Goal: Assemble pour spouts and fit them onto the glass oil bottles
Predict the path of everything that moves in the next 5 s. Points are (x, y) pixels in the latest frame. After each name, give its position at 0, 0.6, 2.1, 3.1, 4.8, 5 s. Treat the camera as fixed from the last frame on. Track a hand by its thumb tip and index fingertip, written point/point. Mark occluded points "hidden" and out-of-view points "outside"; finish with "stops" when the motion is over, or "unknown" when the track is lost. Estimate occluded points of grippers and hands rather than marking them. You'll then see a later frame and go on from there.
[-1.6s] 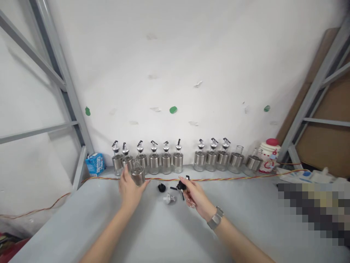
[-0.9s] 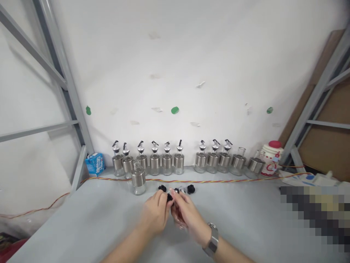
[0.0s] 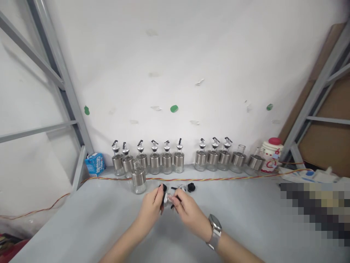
chrome pour spout with black stopper: (167, 199) (175, 184) (171, 201) (165, 202) stops
left hand: (163, 187)/(163, 203) (160, 191)/(155, 195) (171, 204)/(172, 200) (167, 186)/(169, 210) unknown
right hand: (172, 197)/(174, 205) (180, 179)/(181, 190) (175, 187)/(178, 201) (173, 203)/(175, 207) (168, 195)/(172, 207) (169, 194)/(172, 207)

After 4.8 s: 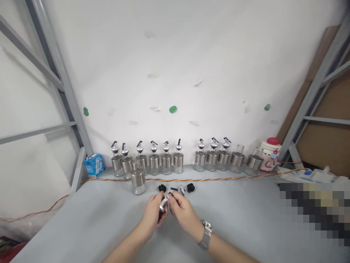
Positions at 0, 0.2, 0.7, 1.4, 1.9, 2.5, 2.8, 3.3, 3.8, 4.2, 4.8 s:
chrome pour spout with black stopper: (164, 202) (163, 202) (164, 202) (162, 202) (159, 195) (171, 196) (168, 198) (168, 202) (168, 205) stops
right hand: (168, 195)/(172, 207) (168, 195)/(172, 207) (168, 195)/(170, 205) (167, 195)/(171, 207) (178, 184)/(180, 190) (173, 188)/(174, 204) (175, 190)/(173, 190) (169, 199)/(166, 189) (170, 195)/(170, 203) (169, 201)/(172, 201) (169, 200)/(170, 203)

